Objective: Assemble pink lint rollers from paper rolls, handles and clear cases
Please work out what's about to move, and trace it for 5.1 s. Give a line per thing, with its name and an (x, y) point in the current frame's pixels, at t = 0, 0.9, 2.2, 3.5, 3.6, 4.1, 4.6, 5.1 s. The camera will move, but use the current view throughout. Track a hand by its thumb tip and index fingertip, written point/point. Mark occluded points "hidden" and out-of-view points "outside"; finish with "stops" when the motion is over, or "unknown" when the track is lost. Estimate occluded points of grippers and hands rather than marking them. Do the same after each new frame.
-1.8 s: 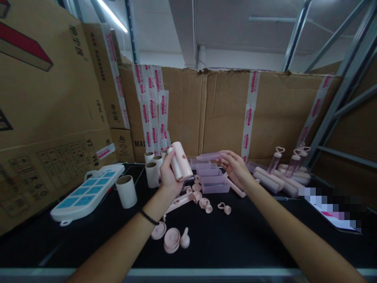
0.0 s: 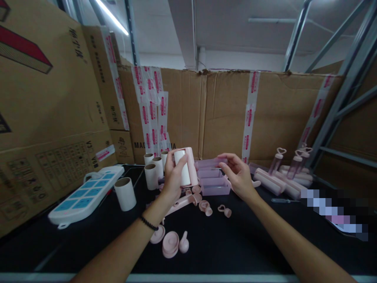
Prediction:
pink roller head with paper roll: (186, 167) (187, 170) (189, 169) (203, 176) (204, 176) (211, 195) (204, 180) (204, 182)
translucent purple handle: (211, 163) (211, 165) (220, 159) (220, 161) (223, 161) (220, 168) (203, 153) (204, 154)
pink heart-loop cap: (225, 211) (225, 211) (225, 211) (225, 211) (225, 211) (225, 211) (225, 211) (226, 193)
right hand: (221, 164)/(220, 158) (220, 164)/(220, 162) (232, 156)/(230, 152) (229, 156)/(227, 152) (231, 155)/(229, 150) (224, 160)/(218, 152) (221, 199)/(230, 199) (225, 194)/(228, 192)

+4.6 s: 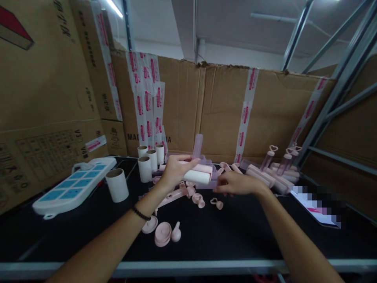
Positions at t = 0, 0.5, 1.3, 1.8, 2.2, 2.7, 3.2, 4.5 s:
pink roller head with paper roll: (197, 174) (198, 175) (207, 195) (207, 199) (205, 199) (206, 201) (207, 206) (212, 214)
translucent purple handle: (198, 147) (199, 148) (218, 167) (219, 168) (218, 169) (219, 169) (221, 168) (226, 174)
pink heart-loop cap: (217, 204) (219, 187) (228, 151) (228, 153) (226, 154) (227, 154) (231, 149) (237, 154)
left hand: (199, 161)/(197, 163) (201, 162)/(199, 165) (216, 184)/(212, 187) (218, 185)/(212, 190) (216, 185)/(211, 189) (216, 185)/(213, 189) (215, 186)/(211, 192) (218, 196)/(219, 198)
right hand: (213, 192)/(222, 193) (217, 187)/(220, 186) (231, 146)/(225, 152) (230, 146)/(225, 152) (229, 147)/(224, 153) (231, 148)/(225, 155) (234, 147)/(223, 150) (241, 145)/(233, 154)

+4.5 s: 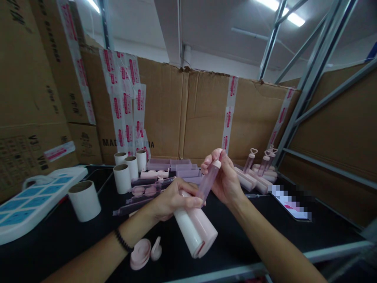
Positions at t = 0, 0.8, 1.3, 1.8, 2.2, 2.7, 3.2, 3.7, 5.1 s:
pink roller head with paper roll: (195, 226) (194, 221) (193, 215) (200, 223) (199, 223) (199, 231) (200, 233) (194, 208) (172, 171)
translucent purple handle: (209, 182) (210, 179) (207, 175) (211, 179) (212, 178) (214, 187) (215, 184) (204, 173) (156, 150)
pink heart-loop cap: (217, 162) (218, 160) (215, 158) (217, 158) (218, 157) (222, 169) (217, 161) (213, 154) (146, 136)
left hand: (201, 206)/(203, 208) (204, 200)/(199, 206) (205, 195)/(197, 203) (213, 198)/(203, 208) (212, 198)/(205, 207) (211, 204)/(207, 213) (212, 205)/(206, 213) (204, 192)/(197, 200) (165, 159)/(165, 161)
right hand: (223, 152)/(216, 161) (221, 151)/(213, 159) (216, 150)/(211, 158) (221, 151)/(216, 159) (222, 151)/(215, 160) (219, 148)/(225, 172) (221, 149)/(223, 172) (220, 147)/(203, 154) (213, 189)/(213, 186)

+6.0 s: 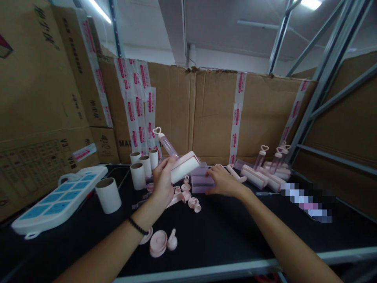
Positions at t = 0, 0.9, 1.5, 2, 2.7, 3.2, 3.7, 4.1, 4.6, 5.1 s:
pink roller head with paper roll: (184, 167) (183, 167) (183, 168) (183, 167) (186, 167) (187, 165) (188, 165) (189, 165) (194, 168) (209, 172)
translucent purple handle: (168, 147) (167, 146) (168, 148) (167, 148) (168, 149) (167, 145) (169, 145) (169, 145) (178, 144) (182, 164)
pink heart-loop cap: (158, 132) (157, 133) (157, 134) (157, 134) (155, 136) (155, 133) (157, 131) (157, 131) (166, 128) (161, 161)
clear purple roller case: (201, 186) (199, 185) (197, 187) (196, 181) (193, 180) (192, 177) (192, 175) (191, 174) (195, 176) (215, 174)
left hand: (177, 156)/(177, 158) (178, 156)/(177, 157) (178, 156)/(178, 159) (177, 156)/(178, 159) (178, 156)/(178, 158) (178, 155)/(178, 156) (181, 155)/(180, 156) (180, 155)/(179, 157) (188, 158)/(186, 158) (199, 169)/(198, 168)
right hand: (207, 194)/(206, 178) (208, 191)/(211, 179) (205, 196)/(203, 178) (204, 190)/(205, 175) (197, 172)/(199, 165) (197, 170)/(199, 165) (198, 169)/(200, 163) (197, 170)/(199, 162) (199, 167)/(201, 160) (214, 156)/(212, 153)

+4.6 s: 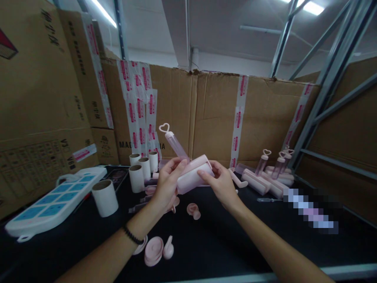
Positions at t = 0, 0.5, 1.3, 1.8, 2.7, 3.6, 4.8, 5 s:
pink roller head with paper roll: (193, 172) (207, 178) (207, 182) (207, 177) (194, 178) (256, 185) (250, 186) (252, 189)
translucent purple handle: (178, 147) (181, 168) (181, 169) (191, 155) (196, 149) (265, 169) (253, 167) (257, 170)
pink heart-loop cap: (166, 130) (160, 164) (161, 163) (175, 141) (195, 129) (271, 152) (256, 153) (261, 155)
clear purple roller case: (194, 180) (215, 179) (217, 181) (217, 178) (202, 182) (257, 191) (249, 190) (251, 193)
left hand: (188, 161)/(186, 161) (199, 173)/(198, 172) (202, 174)/(197, 183) (207, 179)/(203, 171) (200, 178)/(199, 168) (202, 176)/(201, 171) (202, 177)/(202, 174) (202, 176)/(202, 174)
right hand: (199, 171)/(201, 164) (215, 159)/(213, 156) (210, 165)/(213, 160) (225, 158)/(221, 157) (210, 175)/(207, 166) (259, 188)/(267, 188) (251, 187)/(256, 182) (254, 190)/(259, 186)

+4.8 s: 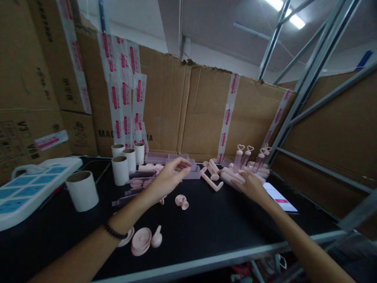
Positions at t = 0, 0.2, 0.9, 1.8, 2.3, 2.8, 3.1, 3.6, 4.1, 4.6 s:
pink roller head with paper roll: (234, 178) (236, 181) (234, 179) (225, 183) stops
white paper roll: (120, 171) (120, 171) (120, 171) (120, 171) (119, 173) (114, 145) (171, 148) (151, 149) (161, 156) (168, 158)
round pink end cap: hidden hidden hidden hidden hidden (162, 196) (162, 196) (162, 196) (172, 182) (182, 168)
left hand: (192, 170)/(191, 168) (192, 169)/(191, 168) (191, 170)/(191, 168) (177, 164)/(179, 167) unknown
right hand: (235, 180)/(239, 176) (237, 183)/(241, 180) (235, 181)/(241, 178) (214, 168)/(212, 168) (125, 166)/(118, 160) (135, 140)/(136, 138) (185, 151)/(186, 150) (167, 198)/(171, 190) unknown

